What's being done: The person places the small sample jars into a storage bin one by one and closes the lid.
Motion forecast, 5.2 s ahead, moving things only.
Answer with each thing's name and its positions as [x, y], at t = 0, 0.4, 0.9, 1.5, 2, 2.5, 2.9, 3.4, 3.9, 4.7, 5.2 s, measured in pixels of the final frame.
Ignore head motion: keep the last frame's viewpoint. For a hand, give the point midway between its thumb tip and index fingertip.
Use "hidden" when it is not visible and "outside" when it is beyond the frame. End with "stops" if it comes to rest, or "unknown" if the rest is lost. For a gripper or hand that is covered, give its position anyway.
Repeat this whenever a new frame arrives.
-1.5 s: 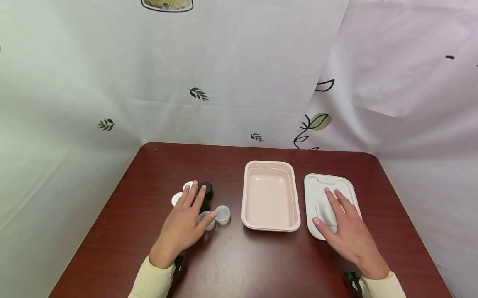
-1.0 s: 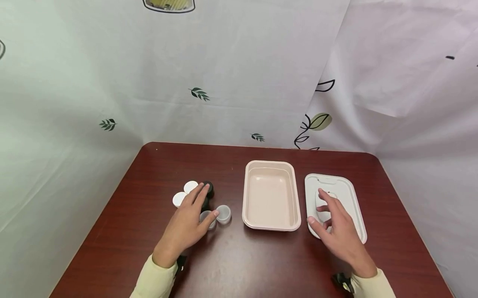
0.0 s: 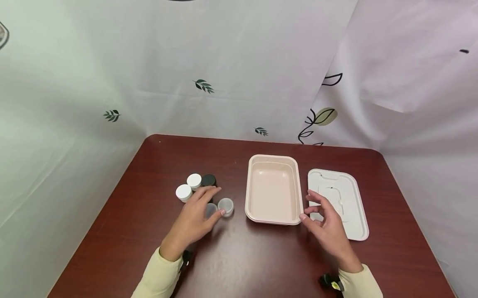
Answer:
small white jar: [184, 193] [184, 193] [184, 193] [184, 193] [184, 193] [184, 192] [186, 192] [185, 192] [180, 186] [210, 168] [255, 162]
left hand: [218, 202] [222, 204] [210, 201] [185, 197] [171, 193] [176, 191] [178, 191] [178, 190] [172, 185] [203, 166] [250, 161]

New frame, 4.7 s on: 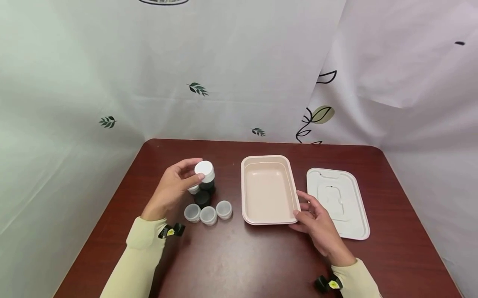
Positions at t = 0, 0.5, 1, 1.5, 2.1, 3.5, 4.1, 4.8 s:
small white jar: [205, 171] [251, 163] [271, 169] [279, 173] [280, 176] stops
left hand: [199, 169] [246, 162] [269, 168] [277, 173] [276, 177] [195, 156] [180, 170] [188, 183]

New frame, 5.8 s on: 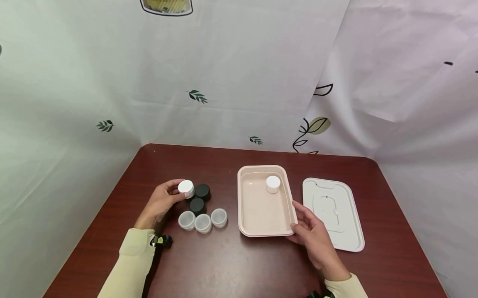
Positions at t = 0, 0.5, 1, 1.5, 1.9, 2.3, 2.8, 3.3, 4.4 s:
small white jar: [186, 189] [188, 179] [201, 169] [222, 164] [247, 169] [263, 178] [271, 190] [275, 195] [275, 200]
left hand: [182, 189] [183, 180] [197, 169] [219, 164] [244, 170] [261, 180] [270, 192] [273, 200] [273, 200]

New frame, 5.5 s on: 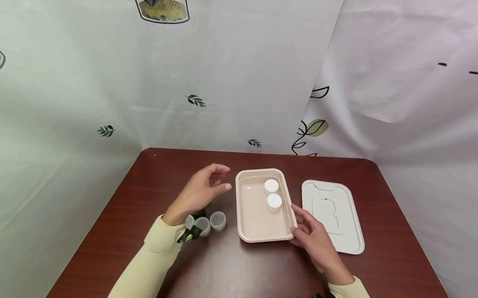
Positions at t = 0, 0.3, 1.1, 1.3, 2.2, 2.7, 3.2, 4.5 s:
small clear jar: [190, 222] [190, 222] [185, 224] [185, 225] [182, 222] [178, 206] [201, 188] [256, 189]
left hand: [226, 180] [200, 182] [182, 216] [183, 221] [178, 222] [174, 205] [197, 188] [255, 191]

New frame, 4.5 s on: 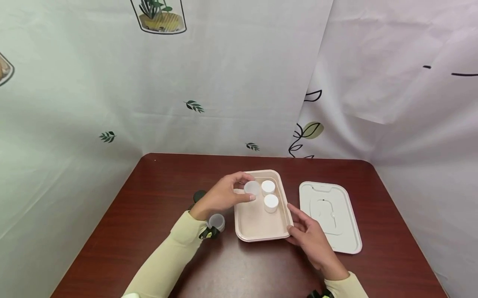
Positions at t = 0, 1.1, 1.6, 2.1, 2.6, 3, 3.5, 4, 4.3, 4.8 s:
small clear jar: [252, 190] [276, 213] [276, 215] stops
left hand: [252, 191] [276, 217] [275, 218] [275, 216] [265, 198] [240, 185] [206, 195] [189, 218] [188, 224] [195, 232]

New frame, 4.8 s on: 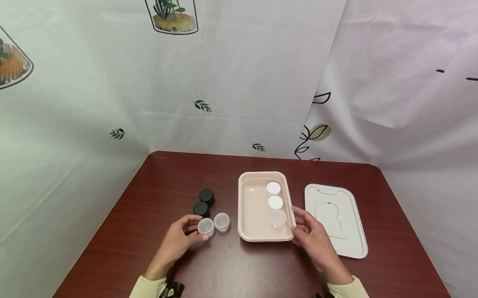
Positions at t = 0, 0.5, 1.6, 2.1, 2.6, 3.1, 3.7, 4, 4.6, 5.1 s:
small clear jar: [206, 228] [207, 227] [213, 210] [245, 199] [268, 211] [277, 222] [280, 225] stops
left hand: [201, 229] [203, 229] [208, 211] [242, 202] [266, 216] [275, 227] [276, 229] [278, 230] [279, 229] [271, 216]

